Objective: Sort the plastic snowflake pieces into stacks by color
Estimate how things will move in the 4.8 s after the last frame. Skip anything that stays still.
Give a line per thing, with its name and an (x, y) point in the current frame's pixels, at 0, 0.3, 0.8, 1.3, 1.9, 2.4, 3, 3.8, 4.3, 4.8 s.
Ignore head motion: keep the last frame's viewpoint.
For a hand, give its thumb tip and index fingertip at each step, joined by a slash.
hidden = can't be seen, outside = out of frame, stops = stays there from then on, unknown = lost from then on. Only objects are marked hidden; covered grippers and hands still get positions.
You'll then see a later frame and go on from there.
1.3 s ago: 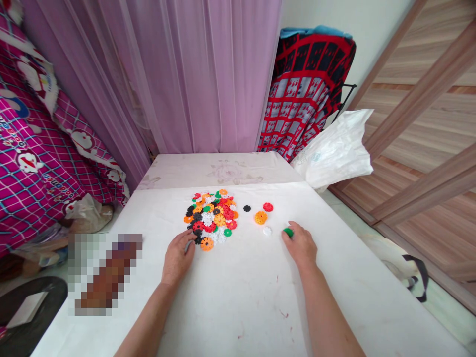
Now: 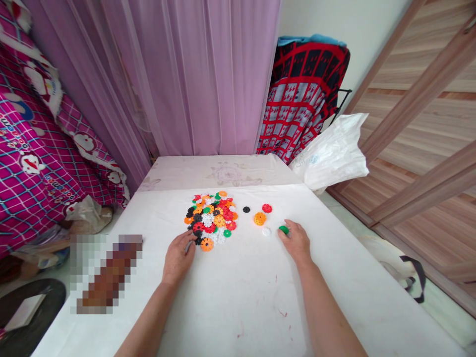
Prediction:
green snowflake piece: (227, 233) (227, 233) (227, 233) (226, 235) (228, 238) (228, 236) (287, 227) (284, 230) stops
white snowflake piece: hidden hidden hidden hidden hidden hidden (221, 239) (221, 239) (222, 238) (269, 227)
right hand: (282, 230)/(284, 222) (288, 230)/(286, 225) (233, 239)/(227, 238) (231, 240)/(225, 242) (232, 240)/(226, 238) (231, 238)/(230, 229) (286, 227)/(295, 217) (256, 235)/(253, 230) (224, 242)/(223, 234) (267, 229)/(273, 220)

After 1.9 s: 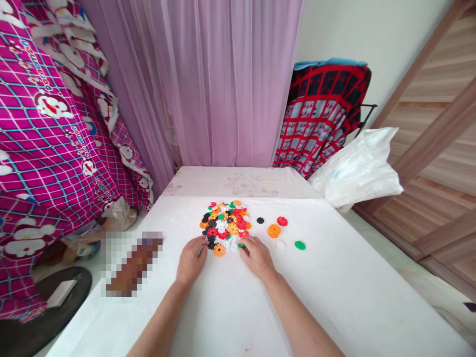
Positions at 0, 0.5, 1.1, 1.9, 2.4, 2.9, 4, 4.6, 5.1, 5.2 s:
green snowflake piece: (242, 246) (242, 244) (305, 243) (301, 245) stops
white snowflake piece: hidden hidden (234, 246) (234, 246) (236, 245) (284, 240) (282, 245) stops
left hand: (204, 246)/(210, 244) (203, 245)/(208, 243) (203, 244)/(208, 242) (204, 244)/(209, 241) (204, 244)/(209, 241) (204, 244)/(209, 241) (204, 244)/(209, 241) (211, 247)/(212, 239) (219, 244)/(218, 233) (218, 240)/(217, 230)
right hand: (245, 248)/(239, 246) (244, 246)/(243, 238) (304, 242)/(315, 233) (270, 246)/(268, 241) (237, 250)/(236, 241) (283, 241)/(290, 234) (278, 244)/(278, 243) (225, 256)/(225, 243) (232, 246)/(232, 241) (236, 245)/(235, 240)

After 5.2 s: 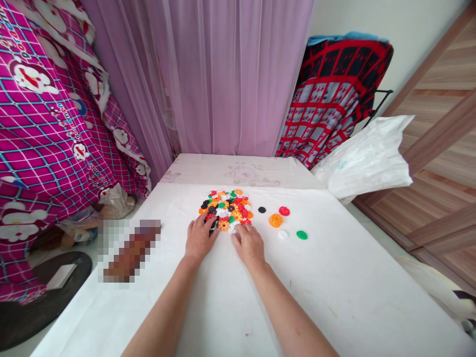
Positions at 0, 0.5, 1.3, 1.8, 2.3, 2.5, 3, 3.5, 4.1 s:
white snowflake piece: hidden (234, 229) (239, 229) (285, 231) stops
right hand: (235, 234)/(234, 228) (233, 234)/(236, 225) (240, 237)/(242, 226) (284, 232)/(294, 224) (285, 234)/(289, 227) (294, 239)/(291, 234) (291, 239)/(287, 235) (230, 235)/(231, 228) (234, 231)/(237, 219)

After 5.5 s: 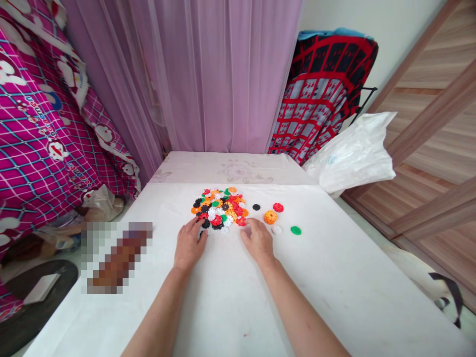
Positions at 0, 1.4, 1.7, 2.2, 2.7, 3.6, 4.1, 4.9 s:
red snowflake piece: (242, 222) (280, 205) stops
white snowflake piece: (227, 223) (227, 223) (227, 223) (227, 223) (231, 232) (277, 227) stops
red snowflake piece: (216, 221) (216, 221) (216, 221) (216, 221) (216, 221) (216, 221) (216, 221) (230, 230)
left hand: (204, 230)/(203, 221) (202, 231)/(203, 221) (202, 230)/(203, 221) (201, 230)/(203, 221) (202, 229)/(203, 221) (202, 230)/(204, 222) (203, 231)/(204, 223) (228, 245)/(231, 231)
right hand: (245, 229)/(244, 223) (277, 207)/(283, 200) (282, 206)/(285, 200) (229, 236)/(229, 233) (232, 236)/(233, 229) (276, 230)/(281, 223) (263, 235)/(260, 235) (251, 237)/(246, 237)

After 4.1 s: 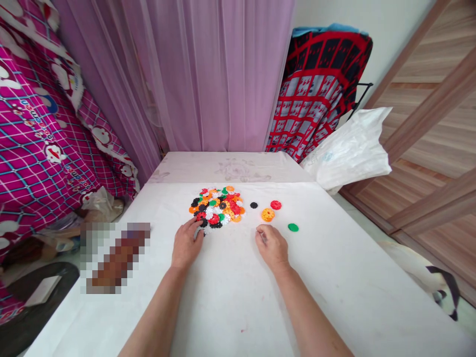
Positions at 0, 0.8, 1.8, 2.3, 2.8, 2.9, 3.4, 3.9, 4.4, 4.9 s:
red snowflake piece: (214, 219) (227, 229) (224, 230) (232, 228) (279, 200) (278, 201) (275, 204) stops
red snowflake piece: hidden hidden (216, 228) (216, 228) (216, 228) (216, 228) (216, 228) (216, 228) (217, 230) (227, 228)
left hand: (200, 230)/(202, 222) (225, 243)/(228, 230) (213, 235)/(214, 224) (212, 234)/(213, 225) (210, 233)/(213, 224) (210, 234)/(212, 224) (207, 232)/(210, 222) (188, 228)/(190, 220) (193, 229)/(194, 221) (194, 229)/(195, 221)
right hand: (260, 233)/(257, 232) (248, 235)/(244, 236) (225, 237)/(222, 224) (232, 231)/(233, 219) (277, 201)/(284, 192) (277, 202)/(281, 193) (280, 200)/(284, 193) (225, 233)/(221, 229) (216, 234)/(218, 226) (228, 233)/(230, 219)

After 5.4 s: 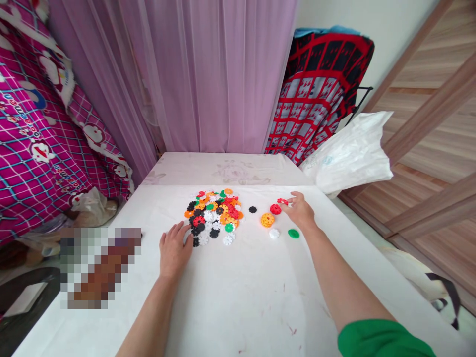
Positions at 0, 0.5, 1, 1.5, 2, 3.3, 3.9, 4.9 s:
red snowflake piece: (283, 201) (277, 207) stops
white snowflake piece: (228, 239) (228, 239) (228, 239) (227, 240) (276, 228) (274, 232) stops
left hand: (188, 234)/(191, 226) (188, 234)/(190, 226) (189, 233)/(190, 224) (189, 233)/(191, 224) (189, 233)/(191, 224) (189, 232)/(192, 224) (186, 239)/(188, 228) (183, 244)/(190, 240)
right hand: (280, 203)/(289, 194) (277, 208)/(283, 198) (234, 244)/(229, 239) (231, 245)/(227, 234) (276, 233)/(287, 222) (246, 251)/(238, 251) (249, 247)/(242, 246) (246, 251)/(240, 251)

